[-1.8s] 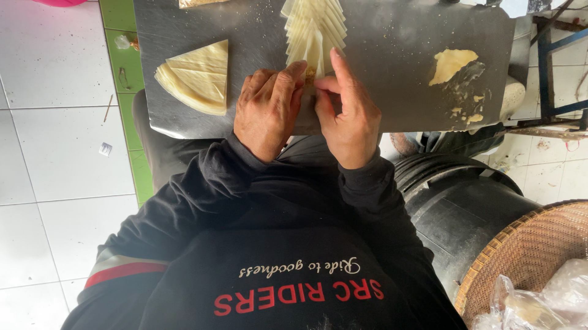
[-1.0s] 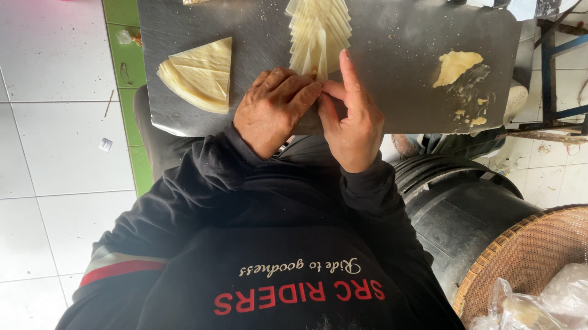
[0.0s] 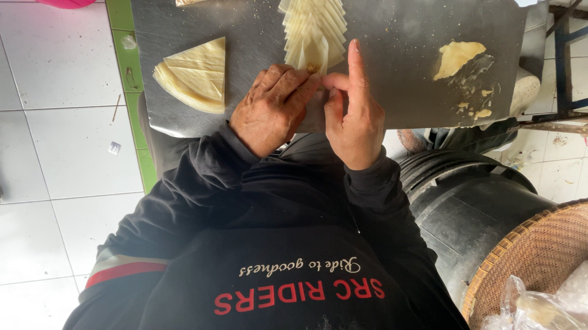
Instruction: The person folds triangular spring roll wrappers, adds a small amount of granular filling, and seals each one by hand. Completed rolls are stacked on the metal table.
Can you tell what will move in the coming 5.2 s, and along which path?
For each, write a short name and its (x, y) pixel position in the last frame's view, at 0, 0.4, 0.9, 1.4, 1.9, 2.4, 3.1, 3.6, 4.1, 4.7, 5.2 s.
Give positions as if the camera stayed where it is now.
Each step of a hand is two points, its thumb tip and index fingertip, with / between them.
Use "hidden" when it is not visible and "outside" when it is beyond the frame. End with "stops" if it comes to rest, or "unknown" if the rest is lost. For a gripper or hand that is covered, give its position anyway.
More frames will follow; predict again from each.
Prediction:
left hand: (301, 103)/(315, 76) (301, 103)/(313, 80) (299, 104)/(312, 79) (303, 104)/(321, 75) (300, 104)/(315, 79) (295, 90)/(304, 75) (292, 93)/(307, 75) (297, 84)/(305, 72) (304, 83)/(309, 63) (299, 66)/(318, 42) (300, 60)/(315, 41)
right hand: (332, 89)/(358, 44) (320, 82)/(366, 40) (336, 72)/(381, 31) (326, 78)/(373, 32) (346, 75)/(382, 31) (321, 90)/(324, 51) (317, 97)/(314, 54) (323, 82)/(321, 29) (321, 82)/(311, 29) (325, 63)/(309, 18) (325, 62)/(312, 18)

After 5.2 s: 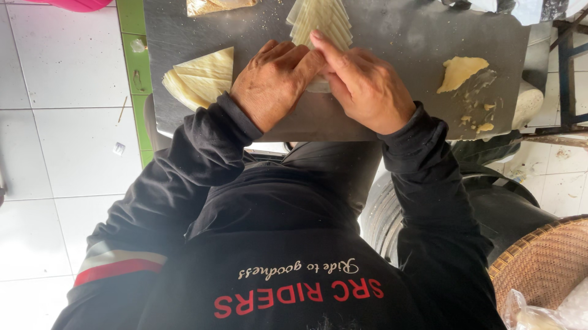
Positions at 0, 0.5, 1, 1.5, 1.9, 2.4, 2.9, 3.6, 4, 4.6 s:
triangular spring roll wrapper: (321, 66) (321, 62) (318, 56) (317, 56) (313, 58) (314, 56) (309, 53) (302, 55) (314, 41) (316, 23)
left hand: (305, 72)/(320, 54) (308, 79)/(322, 58) (310, 70)/(310, 47) (311, 66)/(311, 38) (308, 70)/(308, 45) (307, 68)/(310, 44) (307, 61)/(305, 35) (298, 107)/(304, 85) (295, 112)/(304, 91) (296, 113)/(301, 92)
right hand: (329, 74)/(318, 33) (325, 79)/(321, 36) (326, 75)/(328, 31) (325, 74)/(319, 39) (324, 74)/(319, 42) (323, 71)/(320, 34) (321, 65)/(314, 28) (323, 78)/(306, 48) (344, 61)/(318, 23) (336, 26)/outside

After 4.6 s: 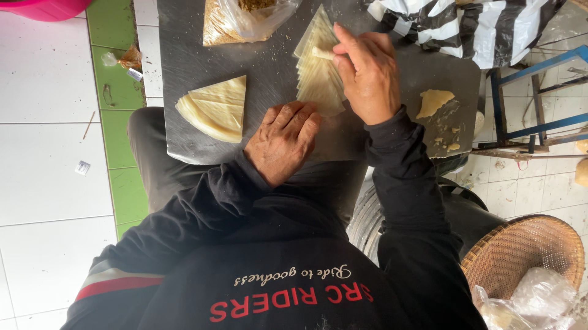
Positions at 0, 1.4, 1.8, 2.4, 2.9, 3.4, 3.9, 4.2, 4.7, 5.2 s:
small plastic spoon: hidden outside outside outside outside outside outside outside outside (331, 63)
right hand: (340, 57)/(340, 24) (398, 42)/(408, 23) outside outside outside outside outside outside outside (337, 66)/(340, 58)

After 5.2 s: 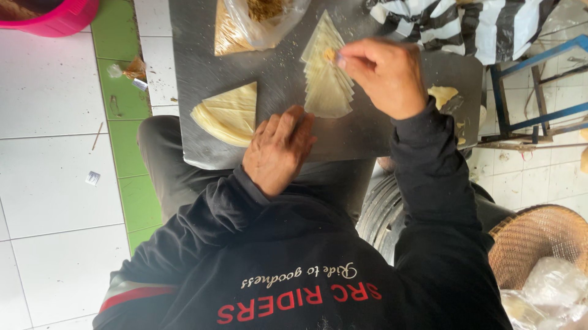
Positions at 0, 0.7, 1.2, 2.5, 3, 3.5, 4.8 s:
small plastic spoon: (335, 58) (337, 100) (345, 98) (329, 24) (303, 8) hidden hidden
left hand: (311, 142)/(311, 117) (314, 126)/(321, 102) (312, 127)/(320, 103) (309, 127)/(316, 109) (306, 123)/(309, 108) (309, 115)/(308, 109) (313, 119)/(322, 100)
right hand: (342, 60)/(344, 53) (352, 106)/(344, 94) (355, 108)/(349, 95) (348, 40)/(346, 26) (320, 11)/(327, 6) (353, 114)/(366, 90) (351, 116)/(386, 86)

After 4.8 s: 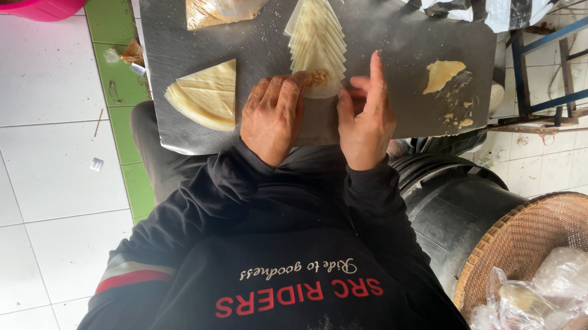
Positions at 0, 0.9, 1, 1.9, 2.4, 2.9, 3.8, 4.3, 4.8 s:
triangular spring roll wrapper: (318, 75) (316, 73) (315, 69) (312, 77) (317, 68) (318, 57) (320, 50) (314, 52) (313, 53)
left hand: (296, 95)/(302, 72) (306, 91)/(309, 68) (306, 93)/(309, 68) (301, 95)/(312, 59) (303, 78)/(314, 59) (304, 65)/(313, 42) (304, 67)/(316, 37) (310, 58)/(309, 31) (308, 65)/(312, 32)
right hand: (342, 91)/(377, 54) (319, 97)/(340, 59) (317, 97)/(336, 58) (322, 88)/(312, 45) (326, 74)/(319, 31) (323, 65)/(322, 22) (326, 67)/(330, 15) (320, 72)/(320, 39) (325, 68)/(319, 40)

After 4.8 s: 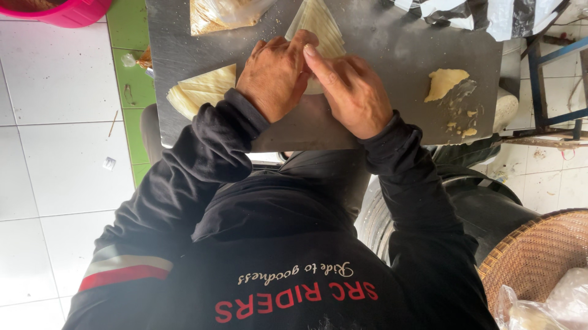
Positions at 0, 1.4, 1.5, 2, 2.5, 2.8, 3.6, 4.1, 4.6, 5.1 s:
triangular spring roll wrapper: (311, 62) (307, 51) (308, 52) (302, 55) (308, 33) (309, 31) outside outside stops
left hand: (306, 74)/(310, 42) (304, 60)/(306, 22) (304, 57)/(304, 21) (300, 100)/(302, 78) (294, 108)/(299, 84) (292, 110)/(297, 83) (294, 108)/(295, 90) (294, 112)/(293, 94) stops
right hand: (322, 78)/(312, 51) (319, 66)/(313, 35) (317, 66)/(311, 35) (321, 76)/(303, 54) (346, 40)/(313, 1) (330, 36)/outside outside outside outside outside

